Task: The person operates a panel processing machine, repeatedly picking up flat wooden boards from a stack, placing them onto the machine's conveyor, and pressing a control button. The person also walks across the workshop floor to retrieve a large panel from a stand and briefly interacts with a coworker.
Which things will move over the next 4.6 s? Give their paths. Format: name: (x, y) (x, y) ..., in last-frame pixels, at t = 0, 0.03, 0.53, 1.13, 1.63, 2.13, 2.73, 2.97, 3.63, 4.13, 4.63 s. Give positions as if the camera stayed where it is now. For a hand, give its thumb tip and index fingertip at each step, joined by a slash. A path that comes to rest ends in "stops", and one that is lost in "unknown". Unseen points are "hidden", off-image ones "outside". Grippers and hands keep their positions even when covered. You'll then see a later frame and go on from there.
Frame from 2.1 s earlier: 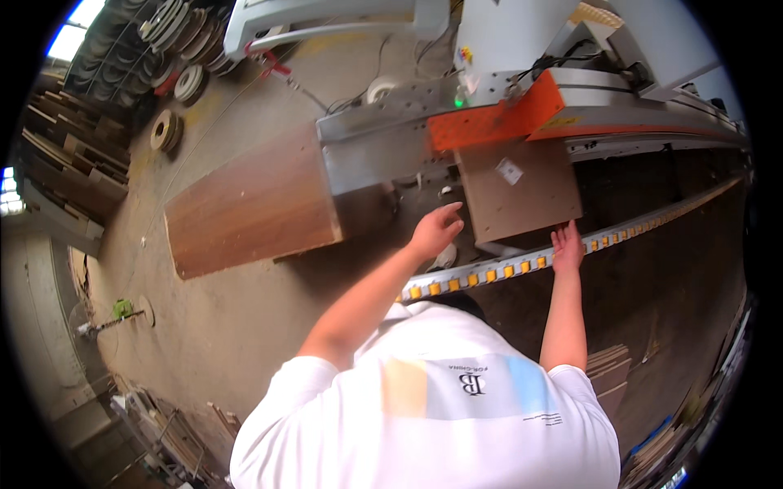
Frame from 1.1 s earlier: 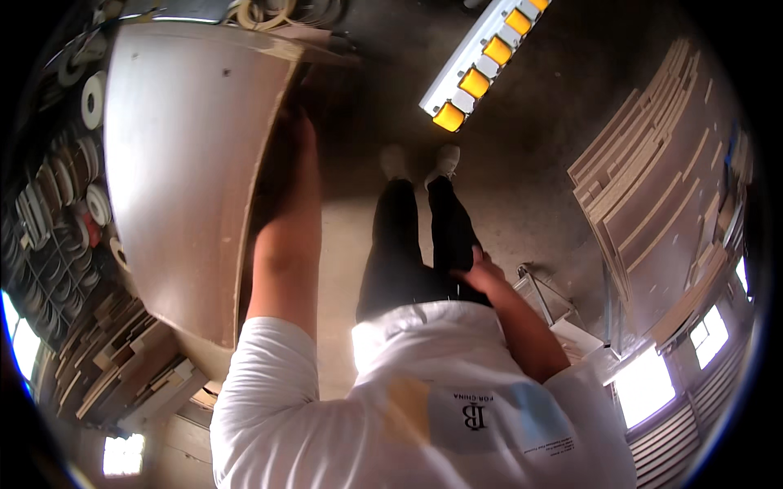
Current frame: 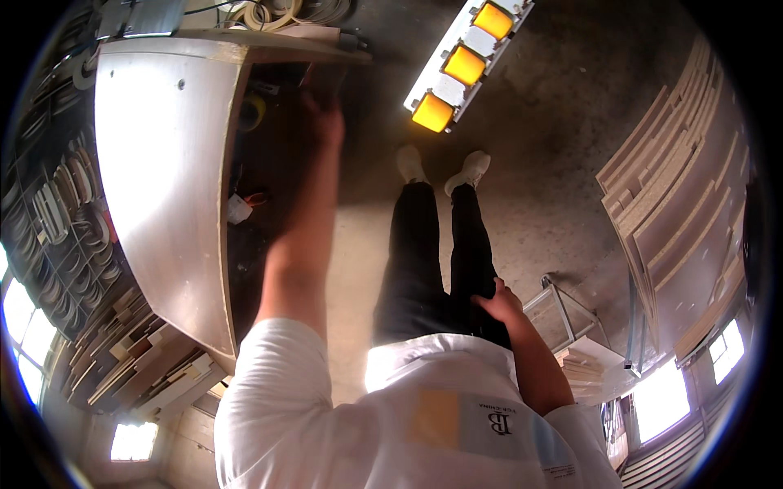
air spray gun with long nozzle: hidden hidden hidden hidden hidden hidden (41, 296) (368, 288) (563, 296) (592, 330) (637, 297)
left hand: (332, 95)/(307, 90) (349, 116)/(326, 107) (404, 243)/(402, 232) (40, 104)/(46, 94) unknown
right hand: (475, 299)/(496, 280) (475, 298)/(497, 278) (496, 273)/(517, 244) (474, 283)/(494, 267) (455, 281)/(478, 268) (455, 280)/(478, 268) (481, 250)/(487, 234) (537, 275)/(504, 237) (621, 289)/(611, 274) (650, 282)/(638, 277) (643, 270)/(634, 267)

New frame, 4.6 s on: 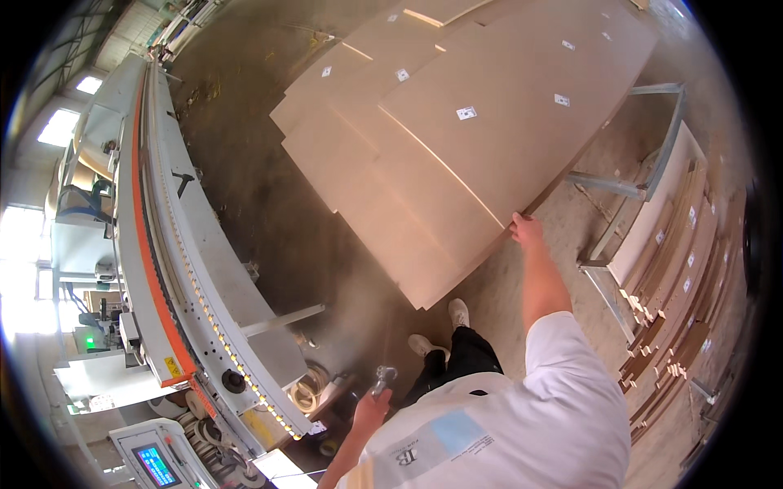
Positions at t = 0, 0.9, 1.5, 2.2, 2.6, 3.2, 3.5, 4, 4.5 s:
air spray gun with long nozzle: (383, 380) (396, 379) (408, 352) (381, 288) (393, 273) (379, 328) (344, 382) (307, 435) (340, 454)
brown rectangular board: (471, 134) (475, 158) (478, 203) (438, 193) (448, 253) (401, 295) (329, 341) (291, 388) (282, 397)
left hand: (389, 395)/(386, 397) (399, 390)/(391, 389) (403, 375)/(395, 375) (388, 305)/(408, 297) (402, 281)/(414, 279) (384, 337)/(395, 330) (345, 393)/(357, 383) (306, 442)/(315, 438) (330, 468)/(335, 468)
right hand: (512, 212)/(515, 217) (492, 253)/(499, 250) (540, 259)/(551, 254) (531, 296)/(542, 286) (515, 339)/(518, 330) (527, 297)/(522, 303) (452, 301)/(451, 303) (344, 355)/(352, 353) (322, 360)/(327, 362)

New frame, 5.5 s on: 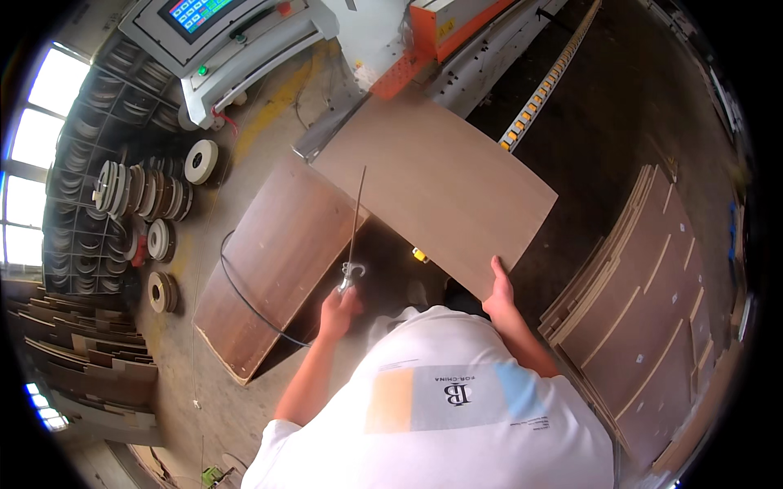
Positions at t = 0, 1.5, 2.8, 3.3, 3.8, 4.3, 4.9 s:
air spray gun with long nozzle: (349, 278) (205, 149) hidden hidden hidden hidden hidden
brown rectangular board: (434, 189) (614, 10) stops
wide brown board: (626, 348) (626, 348) (626, 348) (619, 345) (606, 339) (578, 328) (590, 335)
left hand: (351, 289)/(353, 297) (219, 147)/(215, 146) (513, 274)/(514, 269) (502, 309)/(502, 302) (536, 305)/(532, 300) (507, 292)/(510, 279) (518, 286)/(506, 289)
right hand: (496, 257)/(488, 261) (550, 249)/(541, 253) (561, 363)/(552, 364) (576, 362)/(565, 369) (556, 356)/(548, 359) (543, 366)/(533, 360) (555, 377)/(546, 371)

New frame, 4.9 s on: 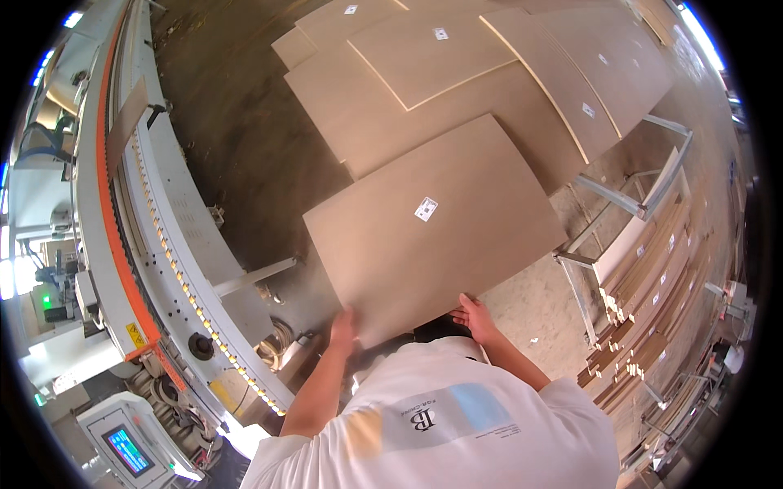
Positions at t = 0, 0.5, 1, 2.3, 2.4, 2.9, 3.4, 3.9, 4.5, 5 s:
wide brown board: (431, 226) (429, 241) (415, 226) (252, 362) (244, 365) (232, 375) (220, 350) (115, 159) stops
left hand: (345, 307)/(353, 310) (319, 293)/(305, 277) (307, 282)/(301, 273) (233, 388)/(218, 390) (247, 397)/(232, 400) (277, 412)/(267, 412) (253, 397)/(243, 392) (246, 362)/(241, 356) (337, 324)/(340, 316) (419, 301)/(415, 294)
right hand: (462, 294)/(454, 298) (453, 298)/(451, 294) (537, 152)/(531, 140) (309, 291)/(329, 286) (301, 298)/(317, 293) (283, 325)/(291, 314) (256, 299)/(268, 287) (321, 304)/(331, 289) (475, 314)/(474, 314) (558, 194)/(556, 195)

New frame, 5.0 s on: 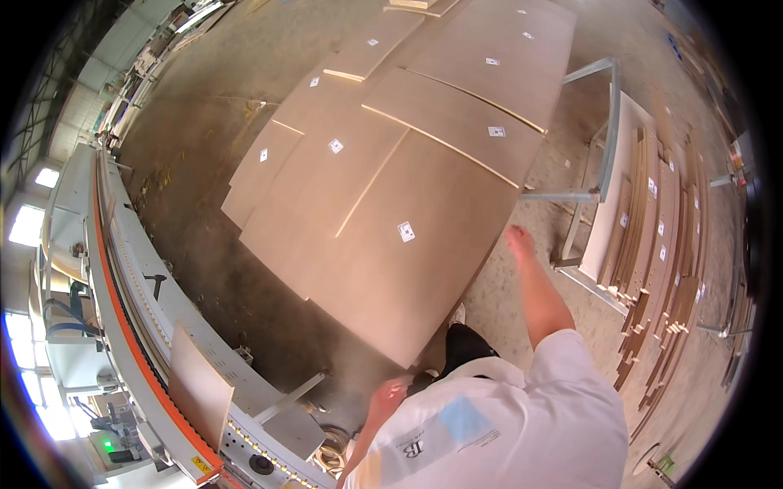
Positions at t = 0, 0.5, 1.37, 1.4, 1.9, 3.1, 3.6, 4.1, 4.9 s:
narrow brown board: (454, 121) (454, 124) (429, 178) (425, 188) (324, 364) (291, 456) (275, 439) (251, 416) (132, 323)
left hand: (404, 390)/(401, 384) (407, 406)/(406, 402) (416, 359)/(414, 351) (416, 356)/(414, 348) (350, 390)/(346, 381) (319, 461)/(323, 452) (293, 450)/(300, 441) (264, 430)/(269, 421) (370, 444)/(372, 440)
right hand: (508, 227)/(508, 228) (519, 174)/(518, 181) (502, 240)/(493, 235) (504, 248)/(495, 244) (448, 340)/(437, 332) (328, 439)/(328, 433) (304, 425)/(303, 421) (322, 405)/(325, 397) (421, 339)/(435, 340)

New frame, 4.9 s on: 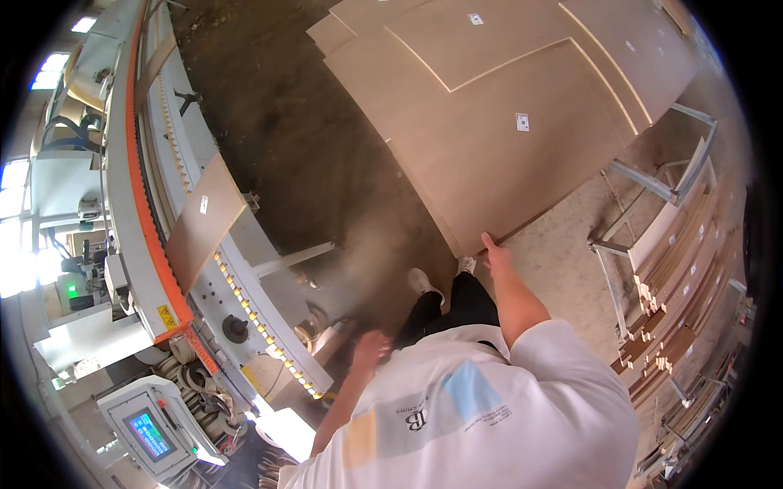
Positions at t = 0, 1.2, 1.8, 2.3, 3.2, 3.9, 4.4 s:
large brown board: (509, 147) (613, 218) (601, 219) (503, 214) (306, 335) (281, 351) (276, 341)
left hand: (379, 335)/(381, 331) (420, 287)/(423, 284) (548, 195)/(544, 198) (475, 267)/(479, 255) (348, 365)/(347, 350) (330, 381)/(342, 366) (321, 371)/(334, 354)
right hand: (482, 235)/(489, 244) (614, 310)/(621, 314) (564, 333)/(569, 331) (560, 326)/(588, 297) (432, 263)/(437, 266) (393, 325)/(398, 312) (374, 323)/(378, 310)

